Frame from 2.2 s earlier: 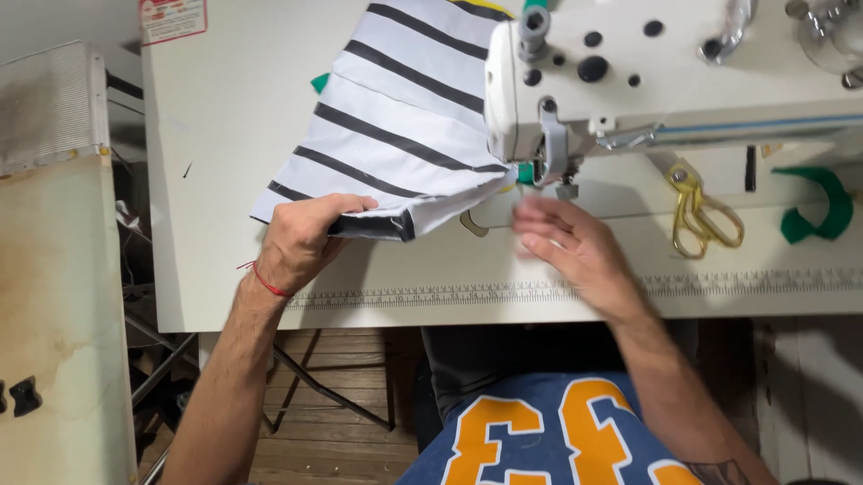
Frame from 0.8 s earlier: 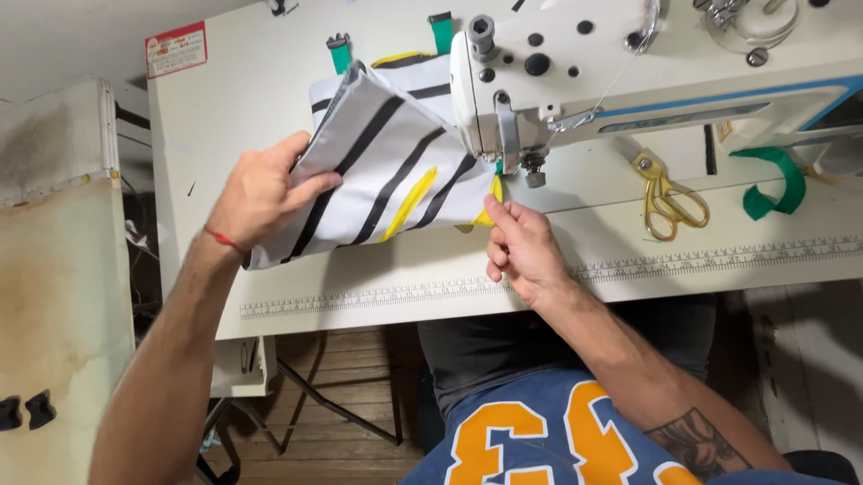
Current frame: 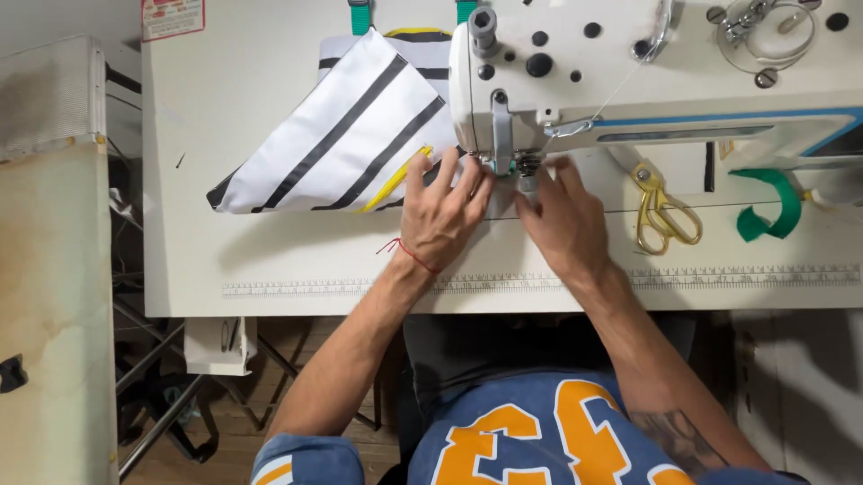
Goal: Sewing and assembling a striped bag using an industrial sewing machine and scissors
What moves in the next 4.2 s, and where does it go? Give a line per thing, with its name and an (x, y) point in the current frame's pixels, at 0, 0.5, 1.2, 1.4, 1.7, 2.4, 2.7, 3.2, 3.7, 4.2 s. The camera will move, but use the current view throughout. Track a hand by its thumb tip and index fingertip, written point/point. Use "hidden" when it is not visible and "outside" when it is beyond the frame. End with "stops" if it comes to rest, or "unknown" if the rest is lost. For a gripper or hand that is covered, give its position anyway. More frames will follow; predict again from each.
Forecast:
black-and-white striped bag with yellow zippers and green straps: (375, 132) (365, 125) (370, 147) (382, 168) (376, 164) stops
left hand: (479, 171)/(482, 171) (473, 162)/(473, 166) (483, 197)/(488, 192) (496, 224)/(494, 210) (478, 220)/(492, 180) (517, 224)/(479, 157) (513, 216)/(482, 157) (498, 220)/(483, 168) (503, 231)/(486, 165) (502, 245)/(482, 167)
right hand: (506, 189)/(518, 164) (524, 166)/(521, 176) (529, 177)/(525, 183) (534, 193)/(510, 193) (538, 202)/(498, 176) (532, 199)/(496, 173) (532, 200)/(494, 176) (527, 195)/(523, 176) (559, 153)/(560, 157) (550, 164)/(556, 168)

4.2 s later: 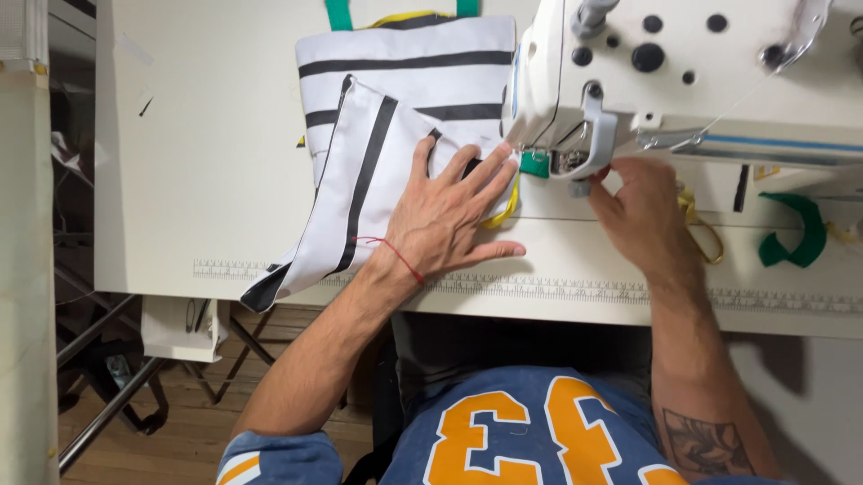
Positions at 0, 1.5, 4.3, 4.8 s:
left hand: (527, 252)/(513, 164) (528, 258)/(514, 162) (513, 252)/(503, 152) (509, 235)/(500, 154)
right hand: (582, 169)/(585, 173) (546, 200)/(535, 168) unknown

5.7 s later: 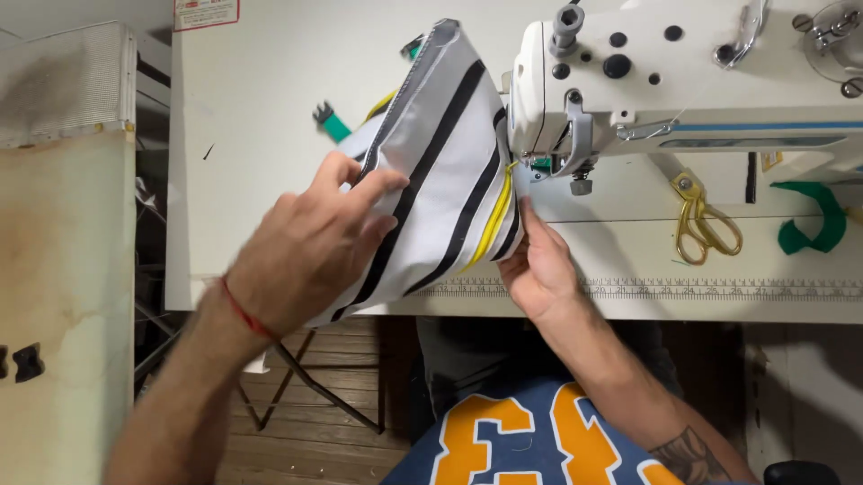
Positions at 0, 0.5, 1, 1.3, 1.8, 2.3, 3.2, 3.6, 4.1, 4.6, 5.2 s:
black-and-white striped bag with yellow zippers and green straps: (425, 182) (429, 158) (422, 183) (424, 184) (414, 151) (412, 133) (421, 173) (426, 183) (423, 183) (422, 178) (424, 172)
left hand: (393, 214)/(403, 186) (519, 248)/(517, 222) (382, 266)/(332, 210) (362, 231)/(363, 197) (326, 167)/(326, 160) (346, 108)/(350, 98) (511, 223)/(518, 200) (500, 223)/(527, 185) (512, 235)/(533, 182) (509, 231)/(525, 187) (508, 235)/(532, 201)
right hand: (523, 200)/(508, 200) (515, 236)/(504, 209) (497, 221)/(492, 193) (505, 242)/(499, 220) (546, 204)/(532, 192) (506, 187)/(493, 188) (528, 227)/(532, 234) (532, 237)/(523, 224) (541, 257)/(521, 228) (542, 258)/(521, 224) (537, 254)/(523, 220)

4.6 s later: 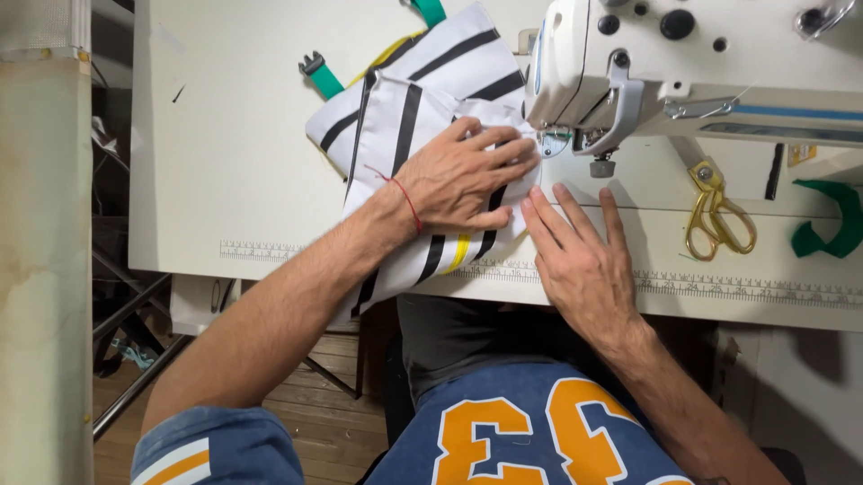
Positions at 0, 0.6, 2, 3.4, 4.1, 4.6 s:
black-and-white striped bag with yellow zippers and green straps: (421, 141) (424, 136) (435, 144) (442, 171) (449, 187) (447, 191)
left hand: (510, 209)/(532, 162) (509, 213)/(538, 178) (395, 294)/(342, 237) (526, 224)/(544, 189) (517, 217)/(538, 180) (525, 215)/(546, 173)
right hand: (543, 241)/(524, 203) (539, 237)/(527, 198) (523, 253)/(512, 219) (529, 234)/(523, 244) (540, 218)/(529, 221) (527, 224)/(542, 206)

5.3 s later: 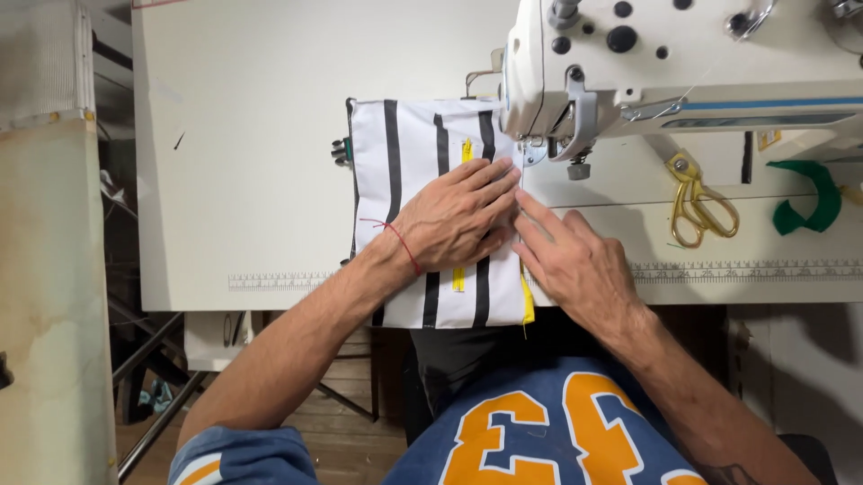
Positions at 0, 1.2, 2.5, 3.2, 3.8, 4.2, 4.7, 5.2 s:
black-and-white striped bag with yellow zippers and green straps: (436, 212) (434, 186) (428, 170) (435, 189) (435, 205) (431, 178) (434, 194) (430, 184)
left hand: (505, 233)/(522, 187) (510, 201)/(510, 166) (412, 287)/(337, 217) (416, 183)/(411, 167) (361, 279)/(343, 286) (379, 220)/(394, 236) (499, 256)/(512, 200) (489, 244)/(505, 208)
right hand: (518, 241)/(514, 213) (518, 217)/(519, 190) (483, 261)/(507, 223) (517, 213)/(491, 190) (519, 229)/(537, 207) (505, 231)/(497, 232) (516, 239)/(528, 207) (514, 245)/(527, 213)

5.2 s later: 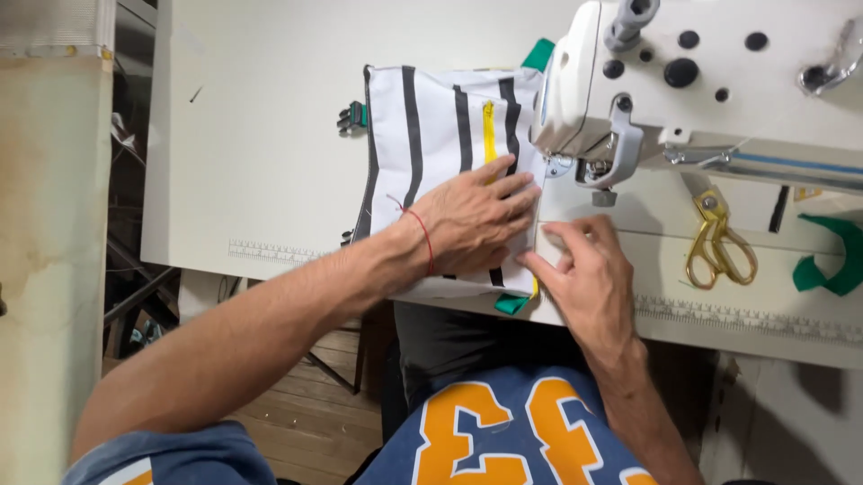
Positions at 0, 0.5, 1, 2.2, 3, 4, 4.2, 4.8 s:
black-and-white striped bag with yellow zippers and green straps: (452, 179) (451, 182) (451, 184) (457, 141) (458, 112) (439, 179) (469, 217) (462, 185)
left hand: (502, 251)/(525, 217) (515, 240)/(536, 212) (528, 249)/(544, 211) (544, 241)/(543, 189) (540, 224)/(540, 173) (422, 200)/(447, 181) (426, 180)/(453, 176) (433, 185)/(426, 196)
right hand: (528, 257)/(548, 226) (525, 264)/(538, 260) (558, 264)/(544, 249) (559, 240)/(547, 209) (557, 227)/(548, 183) (555, 209)/(536, 212) (551, 207)/(526, 204) (539, 203)/(572, 181)

